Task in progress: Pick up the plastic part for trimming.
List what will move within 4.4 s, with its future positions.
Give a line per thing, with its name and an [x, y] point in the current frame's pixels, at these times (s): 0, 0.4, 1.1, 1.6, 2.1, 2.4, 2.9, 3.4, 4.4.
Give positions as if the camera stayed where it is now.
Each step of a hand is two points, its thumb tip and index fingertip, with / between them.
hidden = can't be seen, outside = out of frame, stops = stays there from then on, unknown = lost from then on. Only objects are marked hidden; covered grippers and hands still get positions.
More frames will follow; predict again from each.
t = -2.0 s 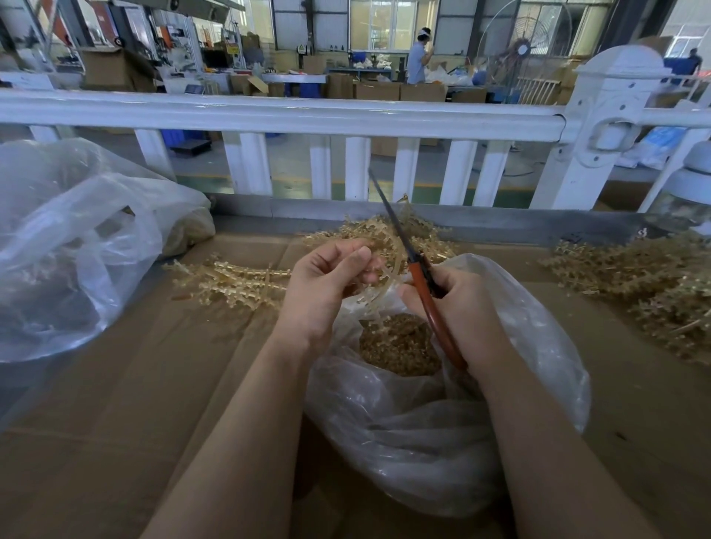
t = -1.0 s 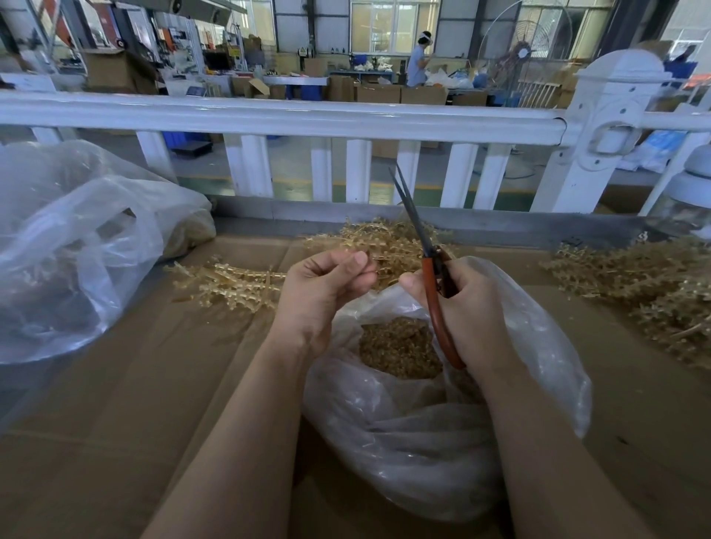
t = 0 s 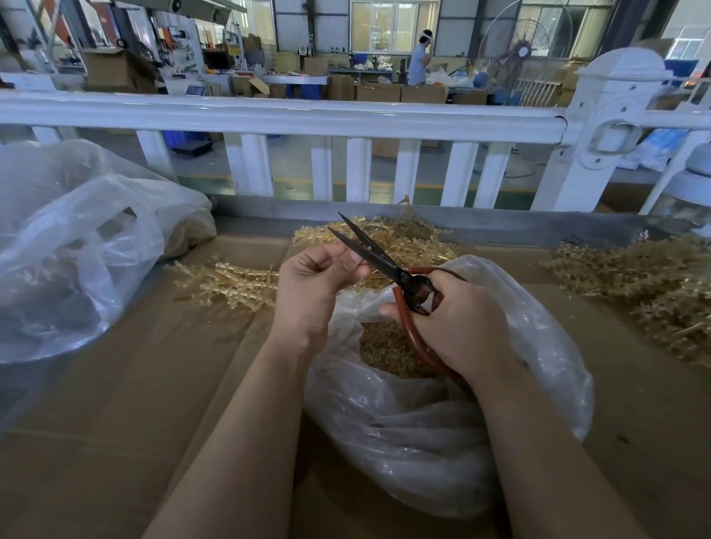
gold plastic sprig: [347, 247] [347, 245] [354, 243] [354, 247] [358, 242] [359, 239] [359, 241] [363, 242] [380, 266]
left hand: [361, 255]/[363, 254] [360, 261]/[364, 259] [362, 267]/[367, 267] [349, 248]/[354, 255] [349, 250]/[355, 262] [352, 252]/[359, 263] [350, 250]/[358, 257] [358, 259]/[365, 266] [373, 270]/[374, 273]
right hand: [381, 301]/[403, 285] [383, 301]/[406, 282] [383, 301]/[408, 292] [385, 299]/[410, 291] [385, 299]/[409, 281] [385, 299]/[416, 290] [384, 296]/[424, 300] [389, 293]/[409, 288] [382, 291]/[397, 292]

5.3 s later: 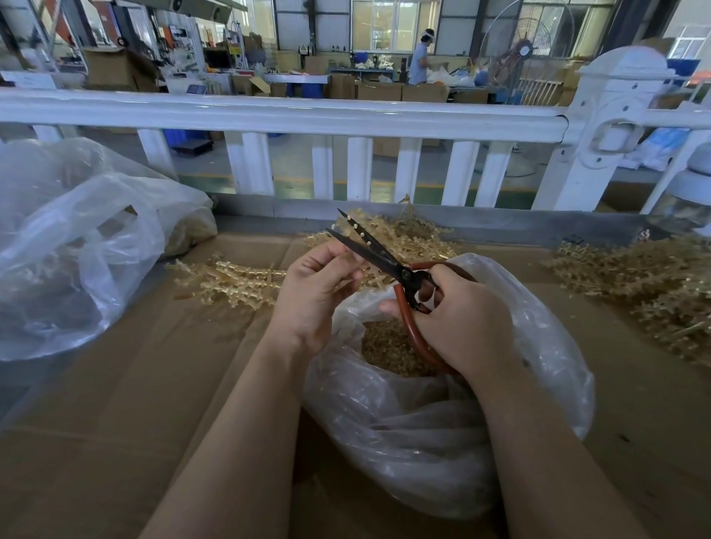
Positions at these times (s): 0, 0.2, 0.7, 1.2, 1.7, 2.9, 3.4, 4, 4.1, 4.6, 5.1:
gold plastic sprig: [371, 251] [372, 252] [370, 251] [374, 251] [374, 252] [364, 260] [370, 270] stops
left hand: [365, 260]/[364, 261] [367, 260]/[365, 260] [366, 262]/[361, 261] [367, 264]/[362, 260] [369, 265]/[367, 259] [346, 254]/[349, 249] [356, 260]/[358, 262] [355, 259]/[358, 260] [359, 260]/[356, 263] [357, 264]/[360, 263] [355, 259]/[356, 257]

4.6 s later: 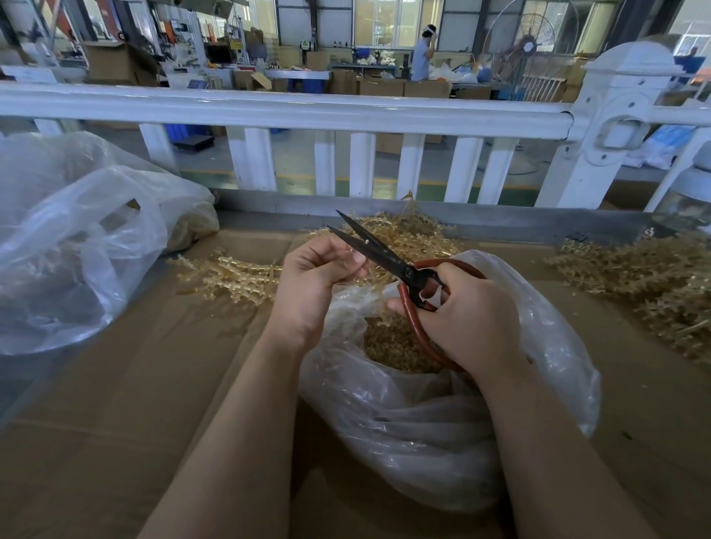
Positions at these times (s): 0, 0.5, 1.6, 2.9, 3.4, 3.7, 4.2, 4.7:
red-handled scissors: [410, 275] [413, 270] [453, 241] [408, 273] stops
gold plastic sprig: [373, 270] [374, 265] [397, 270] [349, 231] [347, 232] [346, 231] [346, 233] [354, 233]
left hand: [361, 261]/[364, 259] [360, 256]/[360, 254] [390, 289]/[395, 286] [357, 243]/[360, 230] [361, 248]/[363, 238] [358, 248]/[364, 239] [359, 248]/[364, 238] [366, 253]/[367, 246]
right hand: [393, 291]/[414, 289] [389, 289]/[416, 290] [423, 270]/[424, 271] [382, 299]/[410, 288] [378, 299]/[410, 286] [377, 299]/[403, 277] [379, 299]/[399, 273] [383, 299]/[412, 290]

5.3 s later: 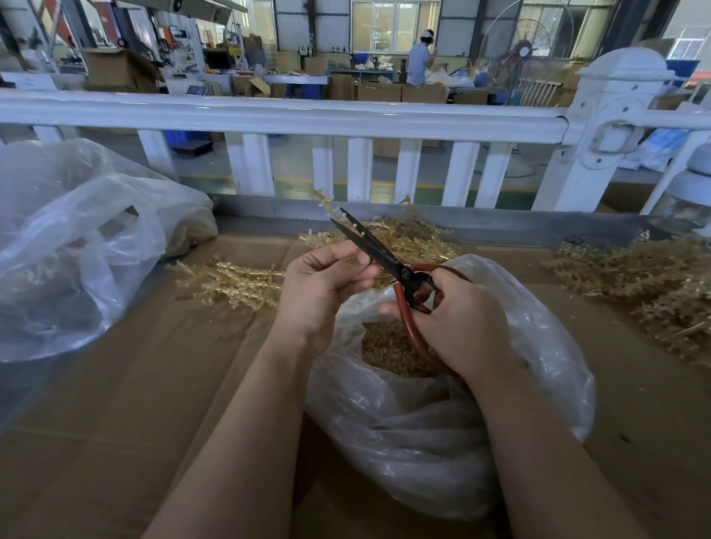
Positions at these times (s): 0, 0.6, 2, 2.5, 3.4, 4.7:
red-handled scissors: [405, 276] [407, 274] [420, 256] [424, 255] [405, 278] [404, 277]
gold plastic sprig: [358, 238] [368, 241] [386, 255] [358, 255] [354, 269] [351, 277]
left hand: [368, 260]/[370, 254] [379, 270]/[378, 262] [403, 275]/[391, 235] [373, 254]/[373, 253] [362, 259]/[369, 258] [350, 251]/[359, 253]
right hand: [381, 302]/[412, 296] [381, 300]/[414, 296] [396, 280]/[405, 283] [390, 278]/[409, 282] [382, 301]/[407, 292] [381, 303]/[405, 290]

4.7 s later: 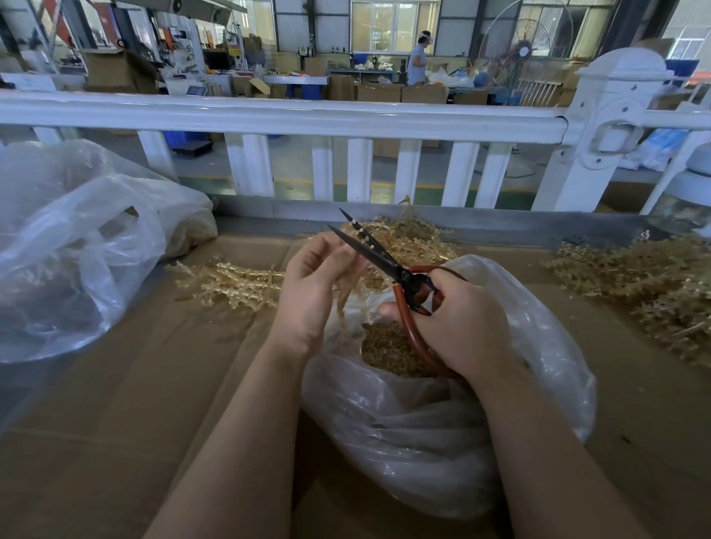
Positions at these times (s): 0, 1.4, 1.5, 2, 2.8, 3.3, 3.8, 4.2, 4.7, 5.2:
red-handled scissors: [404, 278] [405, 280] [405, 280] [403, 281] [402, 282] [402, 280] [402, 280] [403, 280] [419, 260] [445, 243]
gold plastic sprig: [351, 278] [358, 297] [356, 296] [354, 301] [353, 303] [360, 304] [361, 303] [362, 301] [374, 295] [382, 284]
left hand: [349, 252]/[359, 254] [358, 260]/[363, 259] [356, 259]/[362, 261] [364, 272]/[377, 269] [355, 265]/[369, 268] [368, 273]/[380, 277] [365, 270]/[376, 276] [366, 268]/[377, 277] [380, 264]/[383, 283] [383, 252]/[356, 225]
right hand: [382, 304]/[405, 291] [378, 305]/[409, 297] [378, 306]/[408, 295] [381, 303]/[408, 289] [380, 304]/[402, 289] [384, 304]/[406, 292] [384, 303]/[407, 295] [383, 300]/[409, 295] [394, 284]/[407, 287] [413, 273]/[415, 278]

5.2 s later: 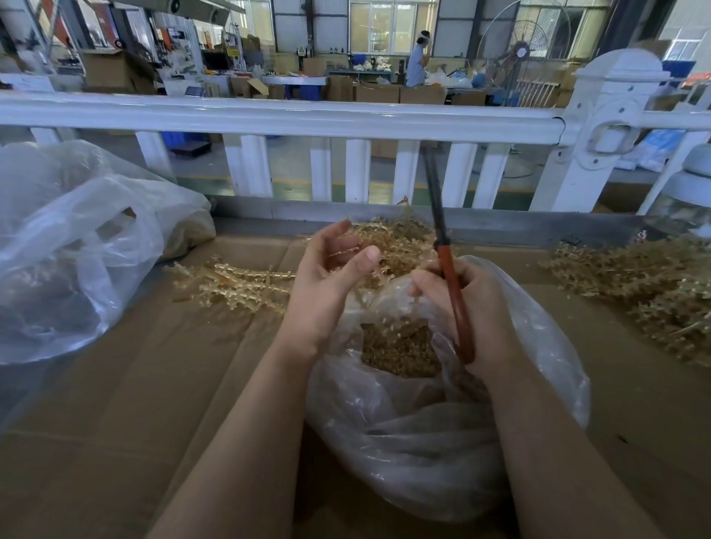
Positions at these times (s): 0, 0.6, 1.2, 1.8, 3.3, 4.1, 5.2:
red-handled scissors: [442, 243] [474, 235] [469, 236] [413, 269] [401, 277] stops
gold plastic sprig: [380, 284] [399, 272] [398, 272] [348, 227] stops
left hand: [380, 252]/[354, 226] [411, 307]/[410, 298] [415, 316]/[413, 304] [363, 256]/[369, 259] [359, 253]/[361, 259] [360, 253]/[361, 257] [364, 256]/[365, 256]
right hand: [411, 274]/[413, 279] [439, 254]/[433, 269] [429, 259]/[427, 268] [383, 294]/[408, 288] [376, 302]/[403, 294] stops

